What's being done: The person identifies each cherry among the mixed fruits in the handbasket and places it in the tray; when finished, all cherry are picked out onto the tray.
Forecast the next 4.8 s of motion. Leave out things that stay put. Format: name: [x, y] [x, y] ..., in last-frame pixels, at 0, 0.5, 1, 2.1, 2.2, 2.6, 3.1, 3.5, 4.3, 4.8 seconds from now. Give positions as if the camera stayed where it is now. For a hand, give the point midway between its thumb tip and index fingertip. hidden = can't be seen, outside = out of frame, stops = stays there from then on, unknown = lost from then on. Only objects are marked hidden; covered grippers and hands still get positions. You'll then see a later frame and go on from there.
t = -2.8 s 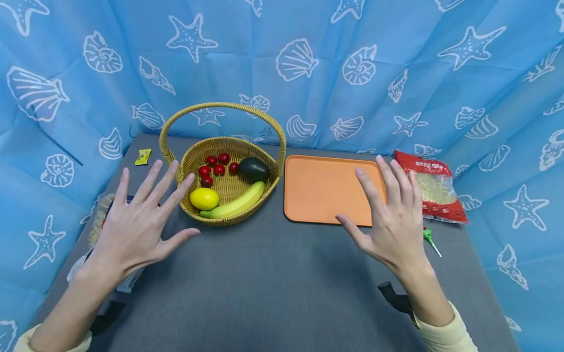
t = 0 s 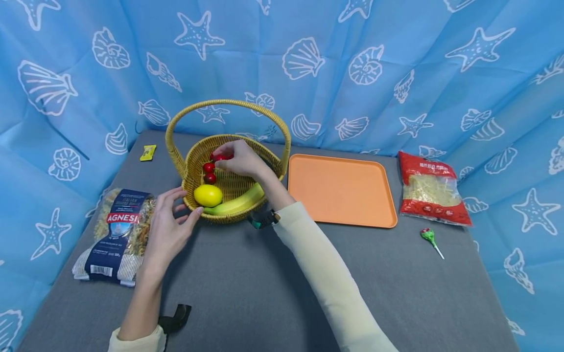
red cherry: [219, 158] [241, 169] [297, 169] [309, 160] [307, 160] [302, 159] [300, 164] stops
right hand: [220, 161] [242, 170] [298, 170] [310, 160] [310, 160] [304, 159] [302, 166] [302, 166] [307, 153] [297, 159]

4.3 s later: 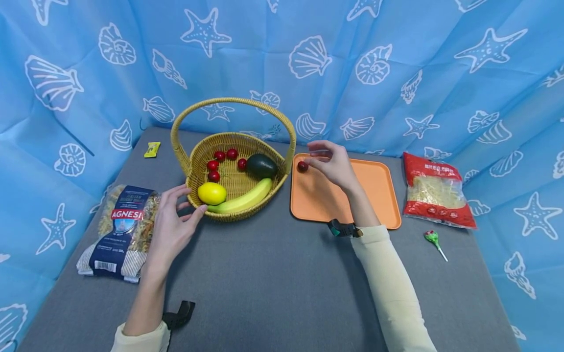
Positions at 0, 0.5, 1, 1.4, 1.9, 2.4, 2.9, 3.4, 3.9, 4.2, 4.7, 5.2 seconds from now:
red cherry: [214, 176] [214, 176] [214, 176] [214, 176] [214, 176] [212, 177] [220, 163] [247, 166] [314, 155] [328, 159] [324, 165] [323, 165]
right hand: [312, 153] [303, 158] [241, 164] [220, 159] [214, 170] [213, 176] [220, 164] [249, 170] [316, 160] [331, 161] [327, 166] [327, 164]

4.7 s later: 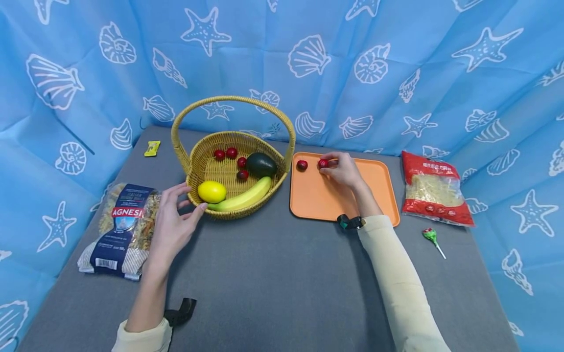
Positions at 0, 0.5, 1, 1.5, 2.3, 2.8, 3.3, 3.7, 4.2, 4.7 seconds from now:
red cherry: [242, 175] [242, 175] [242, 175] [242, 175] hidden hidden [236, 174] [238, 174] [235, 176] [232, 181]
right hand: [327, 164] [327, 162] [327, 156] [295, 168] [234, 167] [230, 174] [234, 181] stops

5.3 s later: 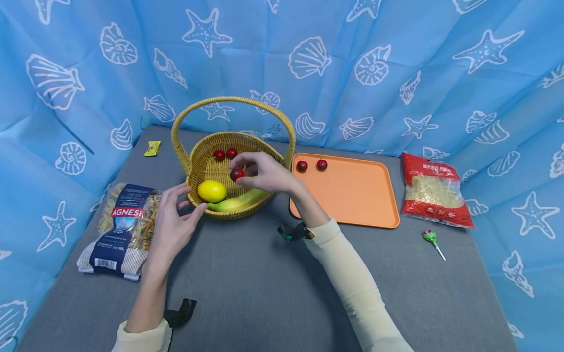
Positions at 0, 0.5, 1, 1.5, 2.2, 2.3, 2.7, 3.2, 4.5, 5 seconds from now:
red cherry: [237, 175] [285, 180] [330, 169] [349, 164] [349, 165] [347, 166] [344, 166] stops
right hand: [239, 177] [287, 183] [331, 171] [350, 164] [350, 165] [349, 166] [347, 166] [346, 165] [296, 164] [241, 154]

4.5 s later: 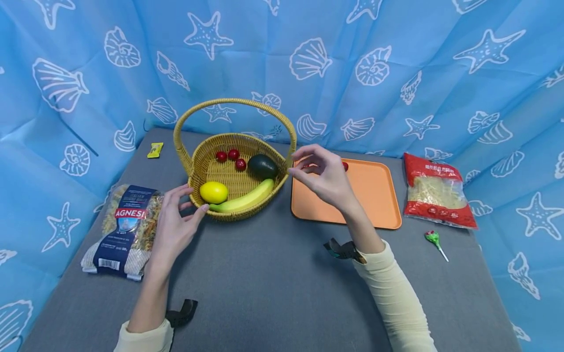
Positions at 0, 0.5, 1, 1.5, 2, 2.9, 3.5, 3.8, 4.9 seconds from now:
red cherry: [241, 164] [241, 164] [232, 167] [224, 170] [222, 168] [293, 179] [313, 180] [308, 188] [303, 192]
right hand: [297, 165] [242, 155] [228, 154] [226, 172] [224, 171] [287, 186] [313, 181] [310, 189] [308, 181]

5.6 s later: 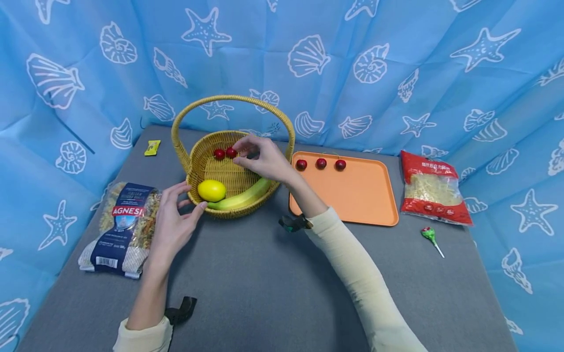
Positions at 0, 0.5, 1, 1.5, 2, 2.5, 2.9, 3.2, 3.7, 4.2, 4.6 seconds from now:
red cherry: [231, 153] [229, 151] [227, 150] [226, 155] [291, 180] [328, 182] [323, 188] stops
right hand: [240, 155] [227, 147] [224, 159] [227, 156] [292, 184] [329, 185] [325, 189] [324, 188] [328, 178] [290, 175] [242, 157]

